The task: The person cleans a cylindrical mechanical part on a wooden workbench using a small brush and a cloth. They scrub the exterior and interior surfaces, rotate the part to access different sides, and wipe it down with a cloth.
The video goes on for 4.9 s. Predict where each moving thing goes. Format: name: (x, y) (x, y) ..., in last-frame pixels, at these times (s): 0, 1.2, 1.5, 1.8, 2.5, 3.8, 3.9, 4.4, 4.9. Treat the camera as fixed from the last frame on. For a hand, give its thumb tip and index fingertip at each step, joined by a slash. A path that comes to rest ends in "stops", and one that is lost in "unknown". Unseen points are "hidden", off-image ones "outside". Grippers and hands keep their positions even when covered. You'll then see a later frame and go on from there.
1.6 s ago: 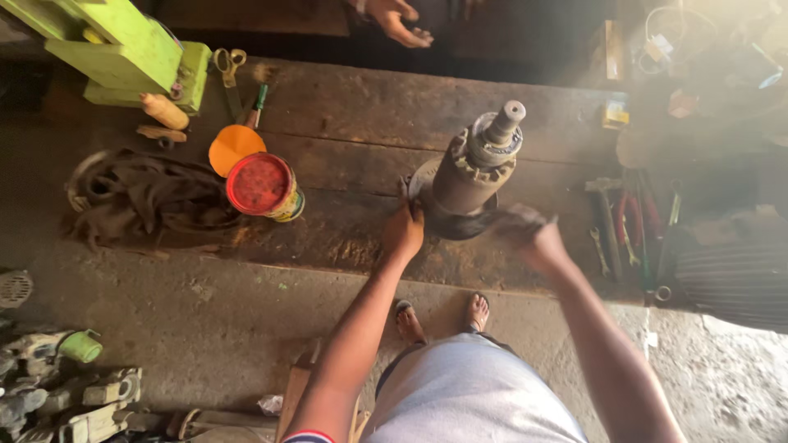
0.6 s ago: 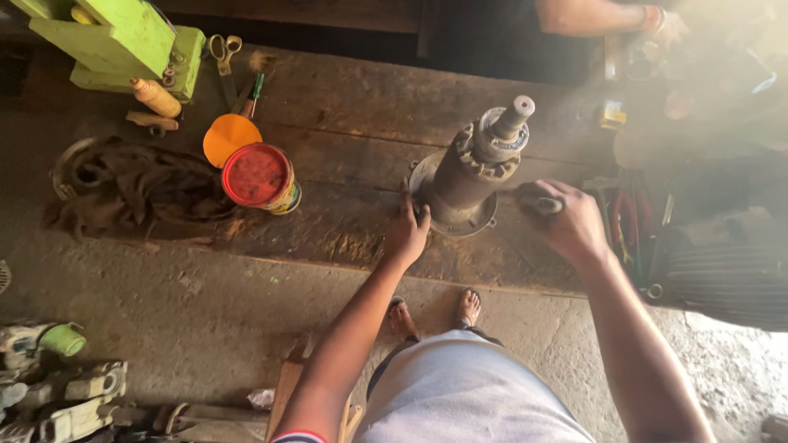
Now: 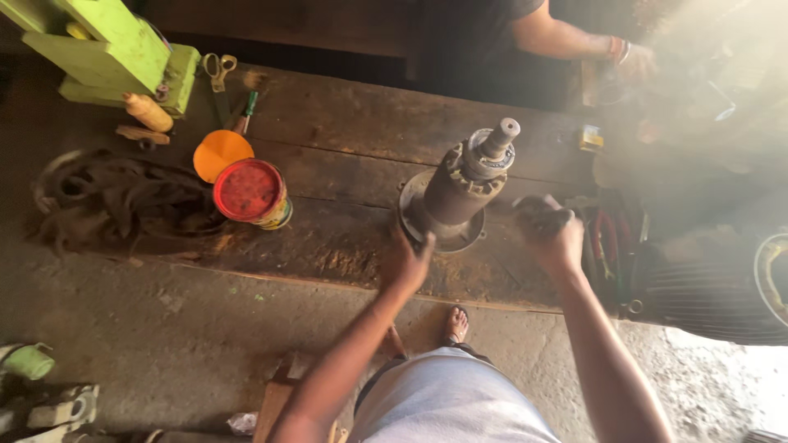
small dark-handled cleaning brush: (537, 217) (503, 220) (503, 222) (514, 216) (503, 232) (496, 226) (508, 225) (514, 216) (496, 224)
left hand: (431, 237)/(388, 210) (417, 227)/(393, 189) (413, 220)/(393, 182) (413, 222)/(395, 184) (412, 218)/(394, 183) (425, 229)/(388, 203) (424, 233)/(391, 204) (423, 223)/(394, 187) (417, 230)/(386, 202)
right hand: (514, 221)/(506, 217) (499, 229)/(494, 221) (491, 230)/(487, 225) (498, 227)/(497, 216) (487, 232)/(495, 223) (492, 237)/(487, 225) (496, 229)/(493, 219) (504, 218)/(497, 206) (490, 238)/(484, 226)

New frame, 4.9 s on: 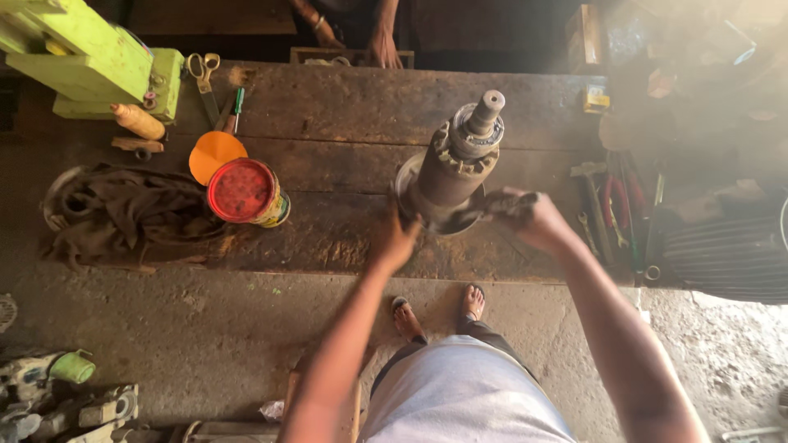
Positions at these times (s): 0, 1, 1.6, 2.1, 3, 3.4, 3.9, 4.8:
small dark-handled cleaning brush: (499, 207) (510, 200) (517, 204) (499, 221) (490, 216) (514, 198) (516, 200) (524, 185)
left hand: (420, 219)/(388, 192) (412, 217)/(374, 191) (425, 222)/(390, 191) (415, 216)/(386, 185) (412, 212)/(391, 188) (434, 225)/(388, 205) (431, 234)/(388, 207) (421, 222)/(389, 189)
right hand: (493, 222)/(486, 210) (501, 208)/(496, 196) (503, 208)/(501, 189) (495, 235)/(490, 218) (489, 228)/(481, 215) (505, 201)/(501, 189) (503, 210)/(499, 199) (520, 193)/(521, 181)

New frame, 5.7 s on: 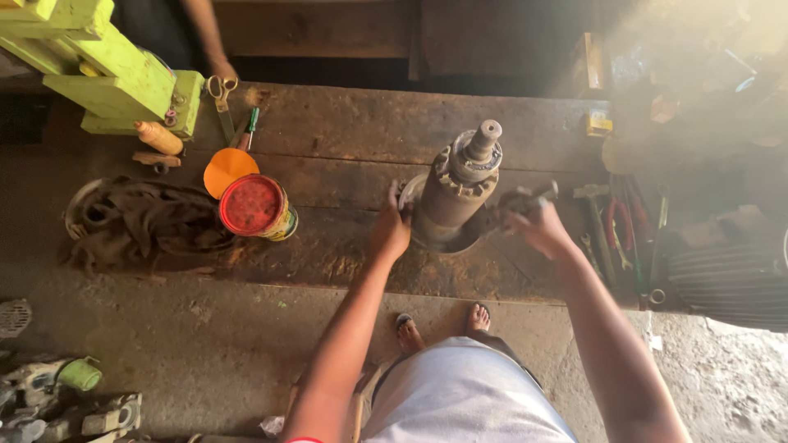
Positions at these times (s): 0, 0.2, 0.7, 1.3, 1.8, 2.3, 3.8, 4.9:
small dark-handled cleaning brush: (515, 206) (520, 199) (538, 219) (532, 245) (466, 246) (471, 264) (535, 219) (593, 170)
left hand: (409, 207)/(391, 186) (409, 206)/(402, 198) (408, 207)/(402, 196) (407, 207)/(393, 193) (407, 201)/(398, 191) (409, 204)/(398, 193) (405, 209)/(394, 196) (403, 189)/(387, 167)
right hand: (499, 216)/(494, 209) (507, 193)/(508, 184) (523, 215)/(524, 207) (519, 232)/(526, 227) (469, 261)/(459, 248) (478, 269)/(465, 253) (516, 216)/(515, 195) (569, 178)/(558, 165)

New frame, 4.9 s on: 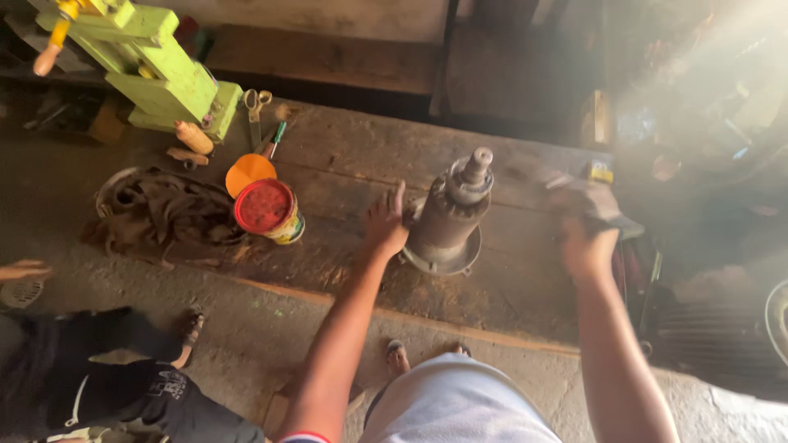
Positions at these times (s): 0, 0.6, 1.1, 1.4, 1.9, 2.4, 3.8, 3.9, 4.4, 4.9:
metal motor rotor with shaft, end cover and pulley: (449, 218) (463, 219) (473, 220) (474, 221) (476, 221) (473, 205) (457, 173) (459, 183) (451, 210) (450, 212)
small dark-handled cleaning brush: (589, 207) (540, 206) (526, 257) (524, 257) (503, 254) (536, 282) (547, 290) (552, 288) (432, 262) (435, 267)
left hand: (413, 205)/(402, 184) (476, 169)/(469, 158) (463, 168)/(462, 152) (461, 164)/(452, 138) (459, 161)/(452, 134) (427, 162)/(431, 128) (399, 211)/(397, 190) (401, 211)/(396, 193) (400, 233)/(401, 220) (405, 244)/(395, 233)
right hand: (566, 212)/(556, 199) (540, 206)/(542, 200) (525, 269)/(516, 253) (517, 270)/(513, 260) (502, 266)/(504, 251) (530, 279)/(530, 272) (545, 284)/(546, 285) (546, 282)/(547, 281) (437, 280)/(434, 261) (438, 281)/(435, 262)

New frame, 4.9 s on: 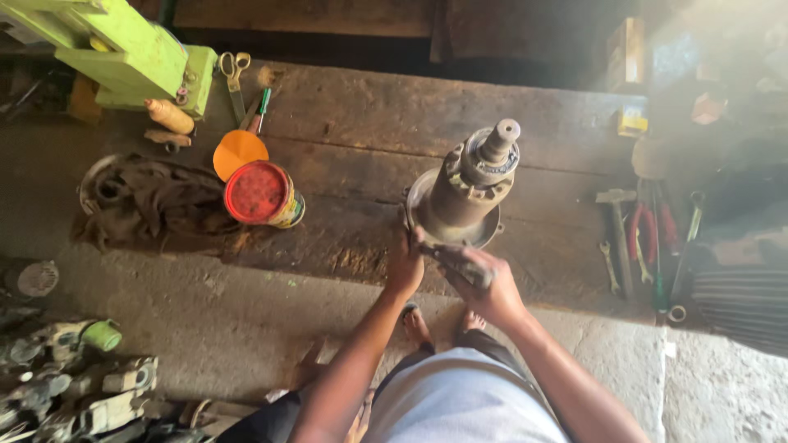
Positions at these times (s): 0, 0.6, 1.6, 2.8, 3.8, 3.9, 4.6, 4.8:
metal motor rotor with shaft, end cover and pulley: (465, 194) (468, 193) (462, 197) (461, 198) (475, 209) (476, 207) (456, 199) (457, 201)
small dark-handled cleaning brush: (451, 257) (486, 258) (549, 215) (594, 225) (571, 269) (553, 245) (530, 206) (493, 248)
left hand: (416, 226)/(404, 211) (391, 187)/(361, 165) (423, 224)/(398, 191) (418, 227)/(399, 193) (483, 190)/(442, 137) (480, 191)/(455, 134) (502, 176)/(464, 135) (489, 186)/(462, 145)
right hand: (454, 271)/(450, 252) (486, 264)/(481, 251) (525, 220)/(526, 202) (575, 223)/(574, 227) (552, 270)/(547, 257) (559, 262)/(556, 255) (515, 212)/(514, 198) (489, 256)/(483, 241)

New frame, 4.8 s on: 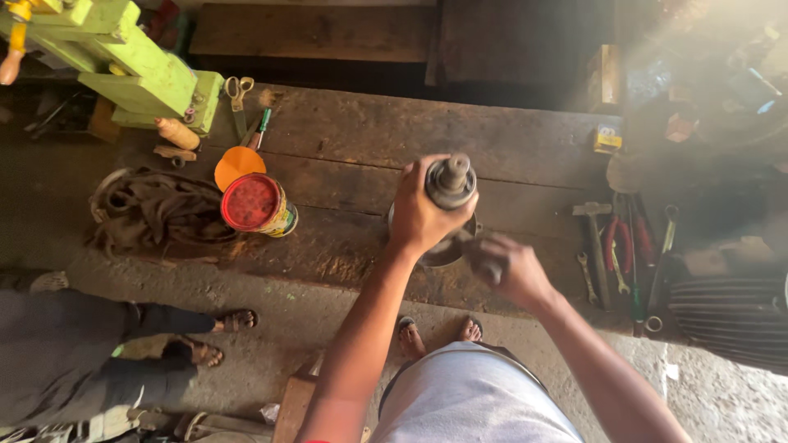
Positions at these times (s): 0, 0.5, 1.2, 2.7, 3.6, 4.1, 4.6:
metal motor rotor with shaft, end cover and pulley: (441, 212) (429, 212) (446, 215) (456, 201) (516, 264) (489, 254) (452, 218)
small dark-handled cleaning brush: (480, 257) (491, 190) (559, 231) hidden (558, 233) stops
left hand: (474, 199)/(447, 161) (443, 207)/(426, 161) (477, 211)/(443, 160) (429, 188)/(410, 160) (490, 214)/(497, 193) (443, 216)/(446, 188) (424, 186)/(436, 157)
right hand: (480, 266)/(473, 252) (486, 193)/(480, 181) (560, 224)/(555, 221) (476, 133)/(495, 133) (593, 343)/(582, 343) (568, 315)/(561, 321) (524, 269)/(543, 255)

